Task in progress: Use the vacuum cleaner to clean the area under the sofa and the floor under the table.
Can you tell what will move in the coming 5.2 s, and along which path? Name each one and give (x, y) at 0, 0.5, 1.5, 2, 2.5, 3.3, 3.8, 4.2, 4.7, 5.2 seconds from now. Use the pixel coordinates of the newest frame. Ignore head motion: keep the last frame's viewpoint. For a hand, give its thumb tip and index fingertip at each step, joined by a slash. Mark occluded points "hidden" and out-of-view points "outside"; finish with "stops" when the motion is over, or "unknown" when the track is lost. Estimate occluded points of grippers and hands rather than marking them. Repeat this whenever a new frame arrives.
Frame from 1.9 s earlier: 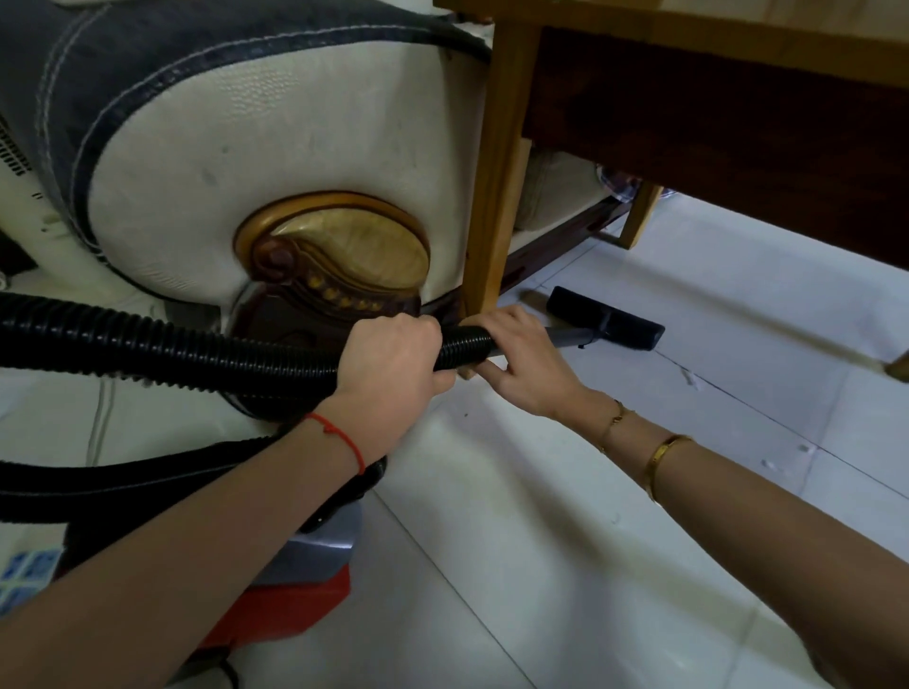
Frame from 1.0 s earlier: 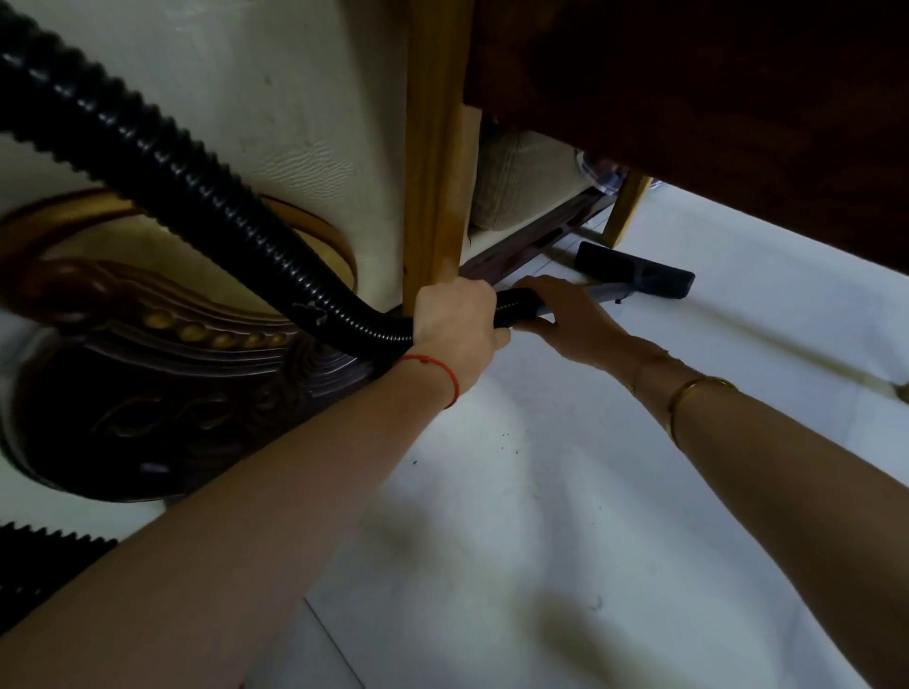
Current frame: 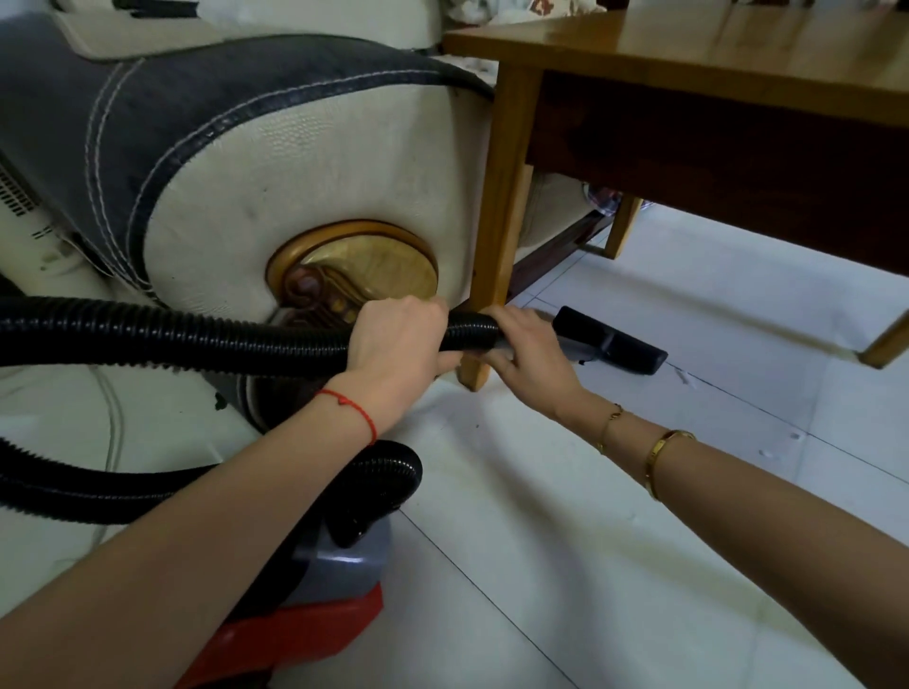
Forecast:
black vacuum hose and wand with floor nozzle: (476, 331) (528, 346) (638, 338) (549, 357) (500, 374) (662, 353) (691, 349) (622, 350) (529, 357) (511, 382)
left hand: (462, 339)/(436, 314) (517, 353)/(491, 330) (622, 340)/(603, 322) (540, 366)/(513, 334) (482, 382)/(456, 350) (642, 356)/(624, 336) (670, 348)/(650, 334) (607, 352)/(587, 332) (518, 363)/(492, 338) (504, 393)/(475, 361)
right hand: (476, 345)/(475, 321) (525, 359)/(530, 346) (645, 347)/(640, 332) (559, 374)/(554, 353) (510, 388)/(505, 368) (667, 366)/(668, 343) (699, 358)/(698, 339) (631, 364)/(626, 345) (522, 372)/(527, 356) (500, 390)/(512, 381)

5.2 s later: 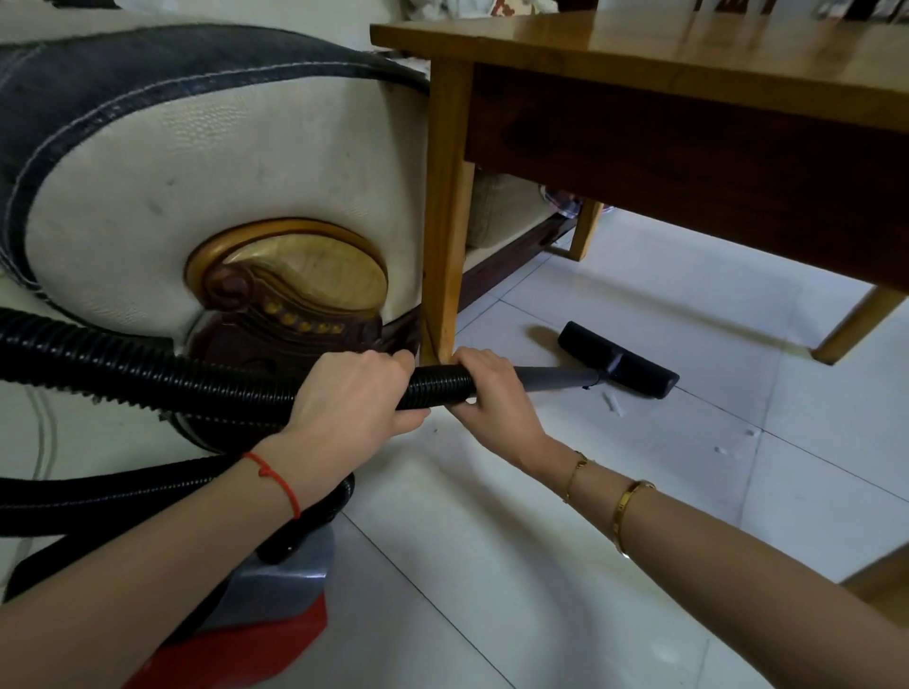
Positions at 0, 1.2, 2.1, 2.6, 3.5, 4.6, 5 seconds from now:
black vacuum hose and wand with floor nozzle: (447, 384) (494, 309) (401, 362) (364, 376) (475, 306) (428, 349) (355, 396)
left hand: (435, 394)/(407, 362) (479, 315)/(460, 303) (386, 373)/(355, 349) (349, 388)/(312, 358) (461, 313)/(442, 302) (417, 361)/(388, 336) (336, 409)/(306, 371)
right hand: (440, 392)/(451, 383) (488, 319)/(492, 307) (397, 378)/(396, 355) (354, 401)/(353, 367) (464, 328)/(461, 307) (412, 371)/(417, 346) (336, 418)/(351, 384)

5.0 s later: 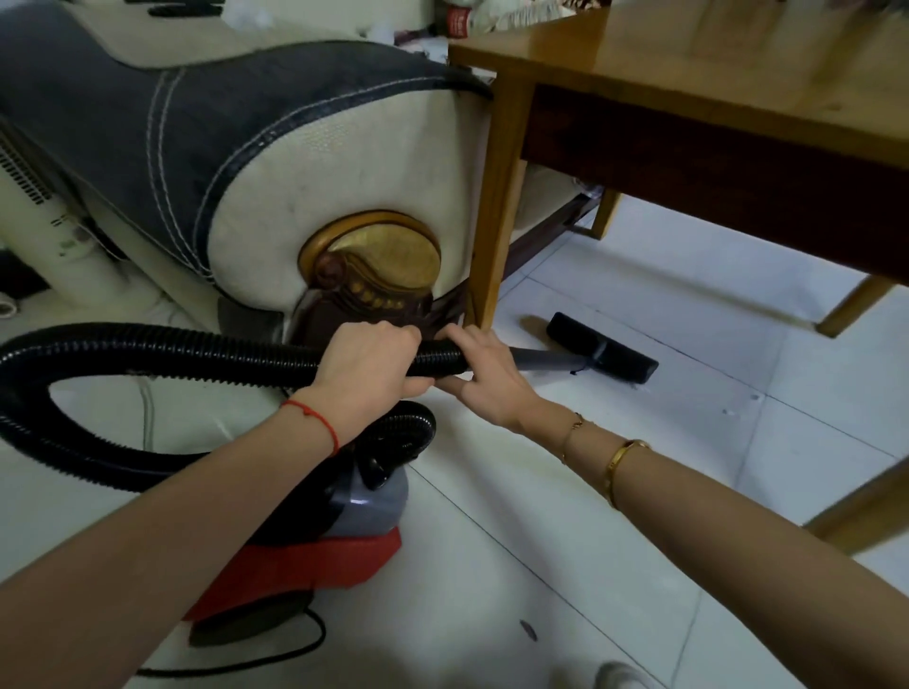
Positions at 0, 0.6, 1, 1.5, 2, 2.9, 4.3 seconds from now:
black vacuum hose and wand with floor nozzle: (445, 358) (467, 369) (541, 371) (599, 353) (631, 333) (538, 364) (524, 339)
left hand: (435, 367)/(409, 338) (456, 377)/(434, 343) (531, 373)/(510, 347) (588, 353)/(568, 340) (620, 335)/(601, 321) (528, 367)/(509, 343) (513, 344)/(493, 330)
right hand: (430, 375)/(437, 350) (449, 383)/(460, 356) (527, 384)/(534, 365) (592, 367)/(599, 352) (622, 343)/(631, 332) (528, 380)/(537, 363) (513, 354)/(510, 338)

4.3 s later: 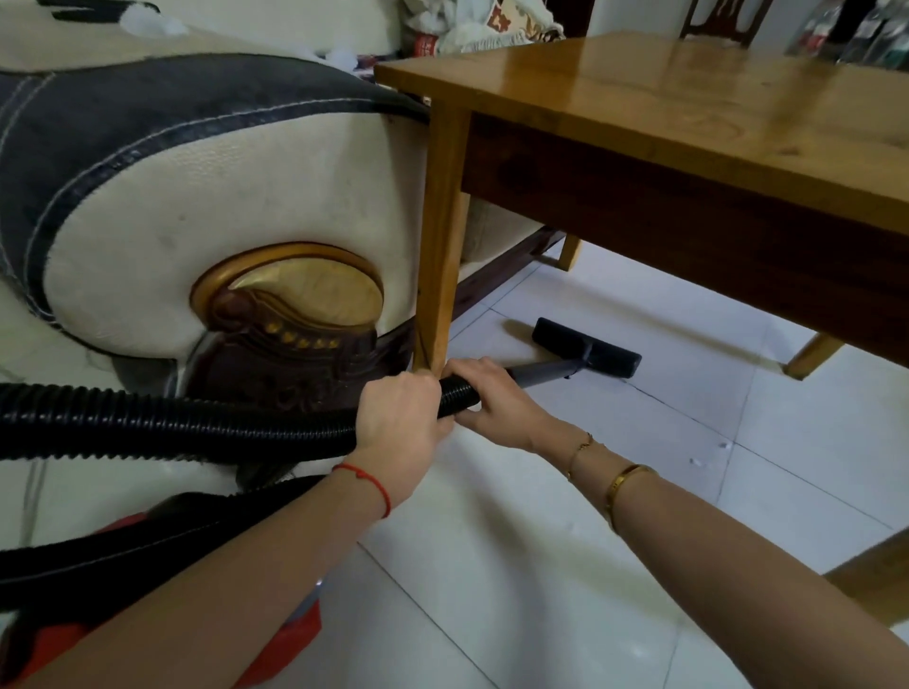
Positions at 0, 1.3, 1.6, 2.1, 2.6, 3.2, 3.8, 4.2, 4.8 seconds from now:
black vacuum hose and wand with floor nozzle: (459, 393) (457, 329) (417, 373) (336, 440) (392, 383) (473, 319) (486, 307) (435, 339) (360, 426)
left hand: (444, 400)/(423, 383) (449, 337)/(427, 326) (409, 381)/(382, 369) (322, 453)/(287, 431) (378, 392)/(353, 375) (461, 323)/(444, 317) (473, 312)/(457, 304) (420, 352)/(400, 338) (333, 442)/(307, 407)
right hand: (448, 408)/(444, 391) (447, 349)/(446, 333) (403, 395)/(403, 376) (328, 461)/(326, 436) (388, 402)/(387, 384) (464, 336)/(461, 319) (473, 324)/(468, 305) (424, 362)/(419, 339) (343, 450)/(343, 423)

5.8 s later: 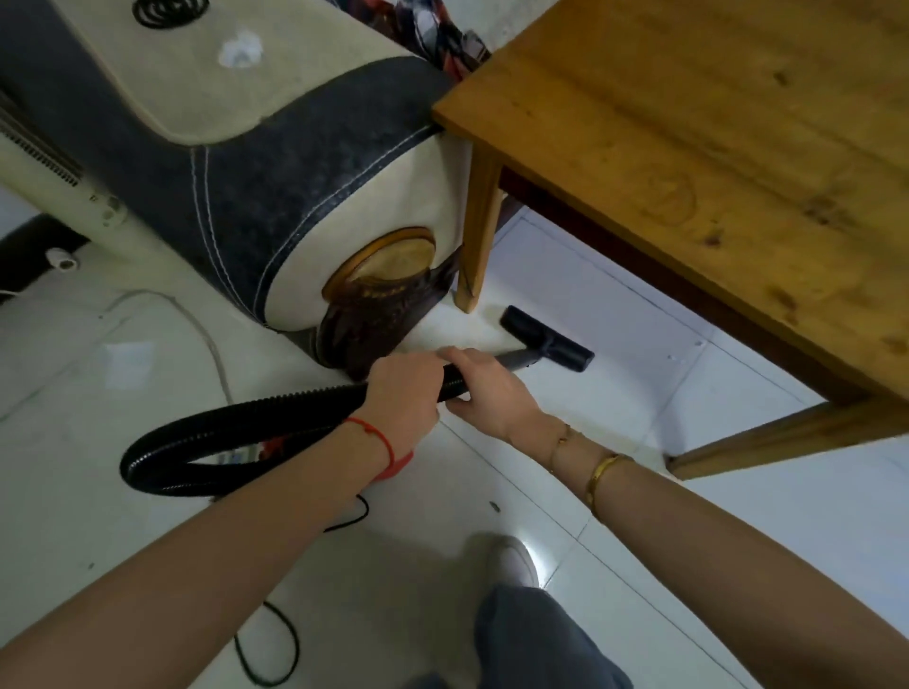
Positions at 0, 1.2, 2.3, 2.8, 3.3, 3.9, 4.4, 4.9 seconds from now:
black vacuum hose and wand with floor nozzle: (454, 379) (505, 380) (389, 351) (375, 437) (459, 527) (624, 464) (588, 479) (465, 655)
left hand: (439, 388)/(429, 361) (485, 377)/(475, 362) (373, 356)/(353, 344) (351, 441)/(345, 425) (431, 538)/(433, 508) (611, 472)/(598, 445) (573, 484)/(559, 470) (431, 681)/(424, 669)
right hand: (448, 400)/(440, 358) (500, 407)/(499, 377) (394, 370)/(381, 346) (377, 463)/(375, 429) (455, 553)/(454, 506) (616, 492)/(603, 452) (584, 505)/(573, 470) (465, 675)/(461, 632)

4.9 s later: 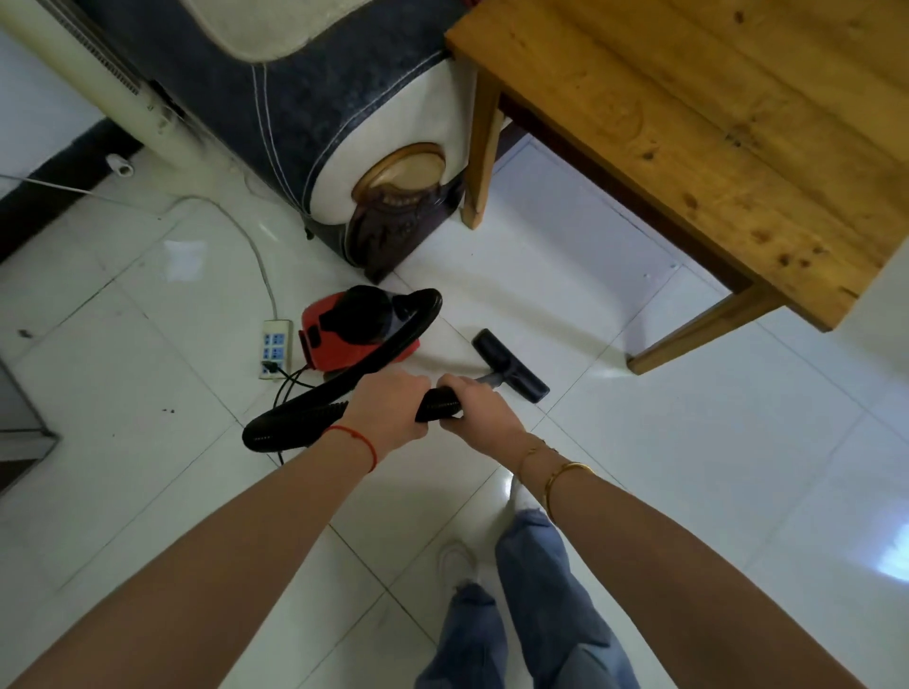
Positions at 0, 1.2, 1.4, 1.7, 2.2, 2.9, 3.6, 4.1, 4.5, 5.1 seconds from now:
black vacuum hose and wand with floor nozzle: (443, 402) (598, 369) (615, 362) (615, 404) (685, 548) (903, 548) outside outside outside outside
red and gray vacuum canister: (358, 327) (358, 327) (358, 327) (358, 327) (432, 390) (542, 413) (670, 378) (651, 365) (651, 338) (651, 338)
left hand: (422, 404)/(419, 398) (589, 376)/(580, 364) (608, 371)/(598, 368) (615, 416)/(601, 409) (705, 586)/(684, 560) outside outside outside outside outside
right hand: (443, 419)/(442, 398) (589, 389)/(581, 364) (605, 383)/(598, 361) (607, 422)/(598, 400) (653, 560)/(643, 531) (866, 558)/(860, 533) outside outside outside outside

